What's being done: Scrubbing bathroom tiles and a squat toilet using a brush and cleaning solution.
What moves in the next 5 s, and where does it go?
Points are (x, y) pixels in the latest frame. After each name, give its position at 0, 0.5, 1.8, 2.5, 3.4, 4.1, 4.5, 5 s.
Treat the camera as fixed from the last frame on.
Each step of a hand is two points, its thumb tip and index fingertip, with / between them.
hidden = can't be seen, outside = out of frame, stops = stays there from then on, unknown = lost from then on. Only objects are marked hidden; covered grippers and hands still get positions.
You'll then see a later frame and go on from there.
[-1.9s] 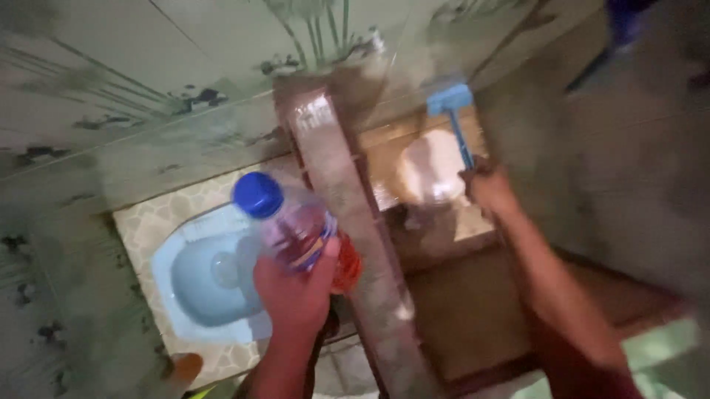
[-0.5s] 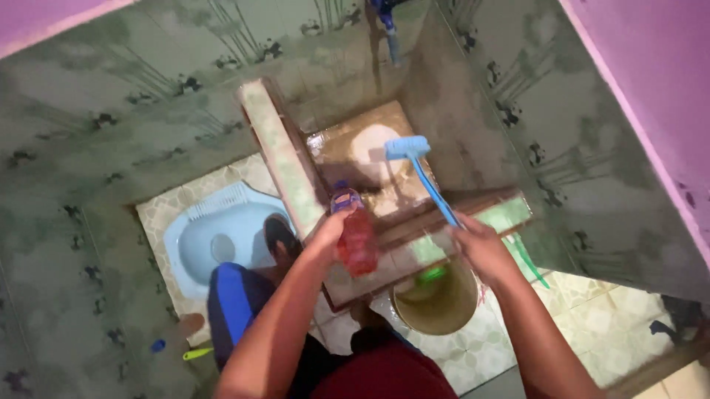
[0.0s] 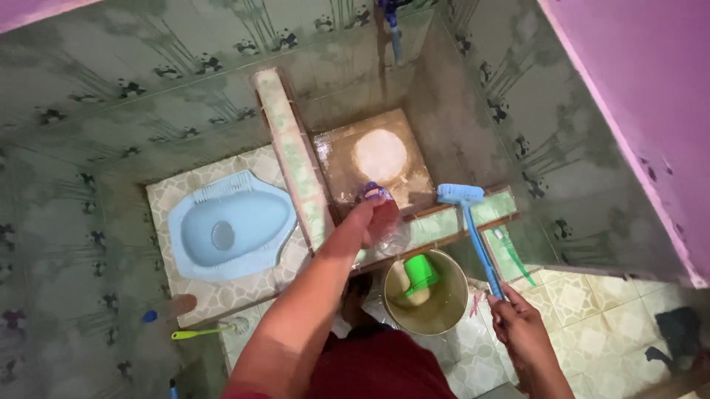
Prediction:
blue-capped plastic bottle of red cleaner: (383, 218) (359, 253) (384, 239) (388, 226) (368, 233) (375, 236) (377, 253) (336, 366)
blue long-handled scrub brush: (475, 238) (498, 285) (562, 258) (557, 255) (551, 261) (549, 266) (554, 276) (540, 313)
left hand: (385, 199)/(390, 209) (364, 236)/(366, 246) (390, 217)/(396, 221) (388, 205)/(389, 205) (370, 221)/(376, 220) (377, 220)/(385, 228) (383, 244)/(371, 248) (346, 355)/(332, 353)
right hand: (490, 301)/(499, 280) (515, 363)/(516, 333) (616, 325)/(593, 298) (607, 325)/(588, 296) (602, 331)/(580, 301) (596, 336)/(575, 308) (594, 346)/(581, 319) (581, 383)/(560, 349)

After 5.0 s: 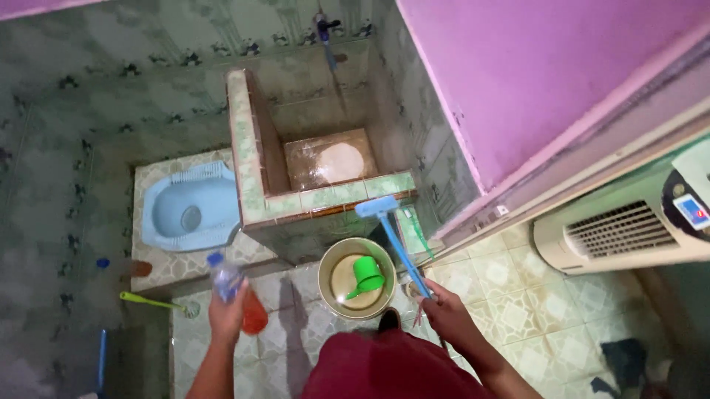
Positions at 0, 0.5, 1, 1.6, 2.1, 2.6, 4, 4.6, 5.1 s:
blue-capped plastic bottle of red cleaner: (236, 294) (231, 379) outside outside outside outside outside (108, 384) (107, 347)
blue long-handled scrub brush: (396, 244) (405, 301) (494, 313) (394, 250) (300, 213) (314, 219) (236, 133) (229, 182) (228, 112)
left hand: (245, 282)/(238, 287) (244, 361)/(227, 381) outside outside outside outside outside/(128, 397) (112, 382)/(113, 375) (125, 338)/(122, 341)
right hand: (420, 300)/(413, 279) (444, 334)/(432, 326) (509, 329)/(507, 324) (452, 273)/(436, 263) (346, 227)/(326, 218) (368, 233)/(347, 220) (256, 153)/(266, 148) (243, 202)/(253, 193) (252, 135)/(248, 122)

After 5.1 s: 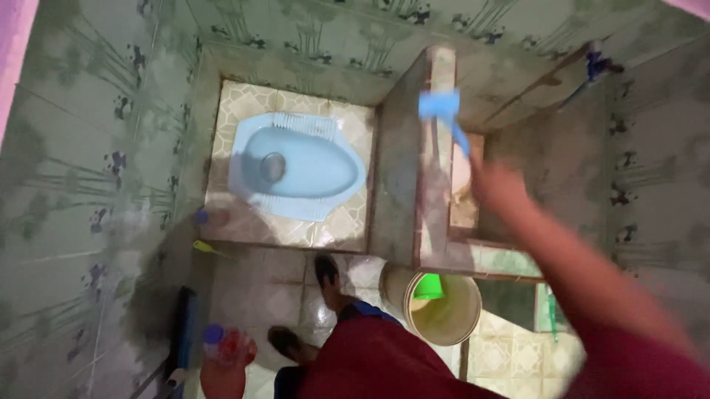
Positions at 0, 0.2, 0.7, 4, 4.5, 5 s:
blue-capped plastic bottle of red cleaner: (226, 344) (244, 314) (259, 300) (399, 119) (408, 206) (402, 264)
blue long-handled scrub brush: (455, 131) (464, 175) (463, 197) hidden hidden outside
left hand: (248, 339)/(240, 339) (264, 314)/(242, 317) (281, 302)/(262, 299) (420, 116)/(407, 119) (434, 215)/(407, 201) (407, 269)/(395, 264)
right hand: (481, 180)/(473, 155) (478, 238)/(486, 191) (492, 271)/(488, 227) unknown

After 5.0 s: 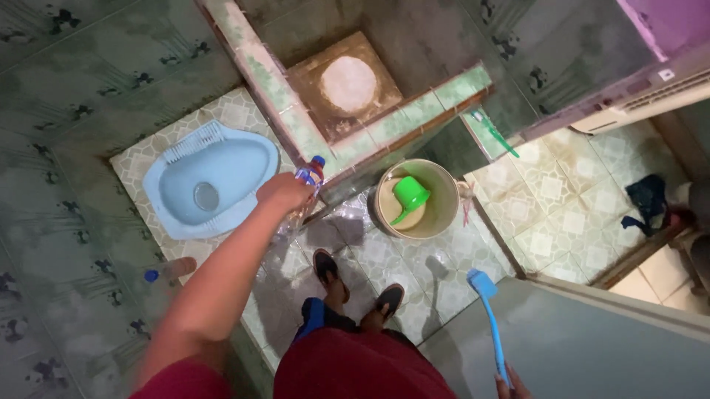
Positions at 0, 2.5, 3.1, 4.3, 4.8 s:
blue-capped plastic bottle of red cleaner: (302, 194) (239, 125) (223, 260) (226, 372) (230, 391)
blue long-handled scrub brush: (493, 325) (400, 202) (372, 171) (371, 190) (371, 175)
left hand: (306, 195)/(298, 198) (248, 112)/(251, 116) (230, 256)/(209, 254) (232, 366)/(224, 368) (236, 384)/(218, 387)
right hand: (498, 374)/(504, 363) (441, 251)/(437, 225) (430, 206)/(414, 184) (419, 227)/(406, 206) (424, 196)/(410, 179)

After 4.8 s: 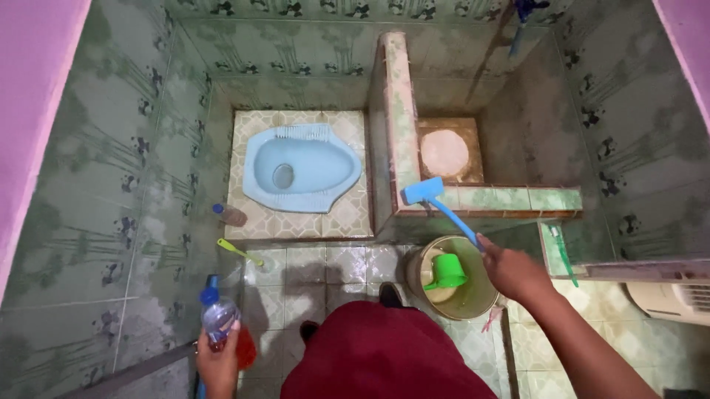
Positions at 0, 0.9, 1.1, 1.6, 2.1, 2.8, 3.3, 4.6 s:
blue-capped plastic bottle of red cleaner: (226, 329) (275, 307) (270, 306) (256, 303) (262, 300) (291, 283) (284, 295) (381, 195)
blue long-handled scrub brush: (448, 215) (460, 221) (459, 219) (454, 220) (451, 215) (455, 219) (490, 221) (530, 256)
left hand: (236, 325)/(218, 320) (286, 303)/(267, 294) (282, 304)/(260, 296) (267, 303)/(234, 294) (274, 299)/(248, 290) (302, 288)/(282, 273) (292, 301)/(281, 281) (374, 200)/(370, 188)
right hand: (487, 253)/(478, 236) (500, 268)/(481, 244) (497, 266)/(481, 244) (488, 264)/(478, 245) (485, 260)/(474, 240) (486, 282)/(473, 248) (501, 260)/(505, 260) (545, 316)/(547, 294)

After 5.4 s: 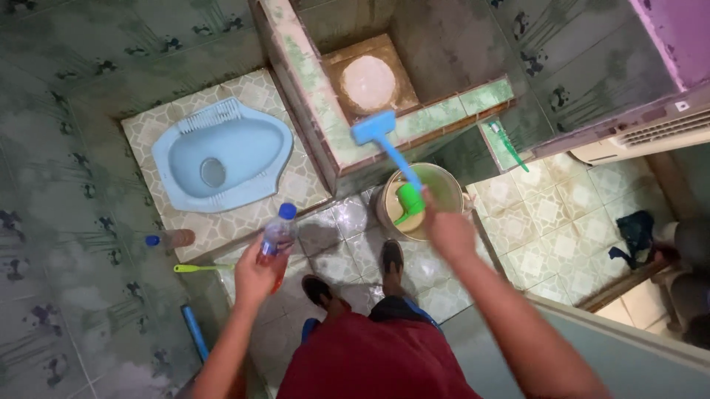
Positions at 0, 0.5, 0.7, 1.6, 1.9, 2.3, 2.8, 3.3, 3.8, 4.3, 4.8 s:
blue-capped plastic bottle of red cleaner: (276, 242) (246, 262) (250, 261) (286, 258) (293, 251) (290, 254) (300, 248) (304, 249) (291, 252) (290, 235) (284, 223)
blue long-handled scrub brush: (395, 156) (437, 147) (385, 165) (448, 141) (435, 144) (461, 153) (419, 181) (381, 204) (392, 195) (394, 187) (349, 212)
left hand: (296, 253)/(275, 233) (258, 271)/(236, 253) (262, 275)/(239, 254) (304, 265)/(279, 245) (311, 258)/(288, 238) (307, 259)/(282, 239) (319, 254)/(293, 237) (320, 258)/(295, 237) (301, 264)/(283, 238) (307, 243)/(288, 218) (299, 234)/(283, 207)
right hand: (428, 217)/(421, 191) (454, 203)/(451, 185) (422, 223)/(416, 206) (459, 203)/(456, 195) (455, 197)/(452, 177) (473, 212)/(469, 198) (445, 240)/(436, 221) (399, 268)/(401, 266) (378, 249)/(378, 255) (370, 247)/(374, 236) (334, 271)/(344, 251)

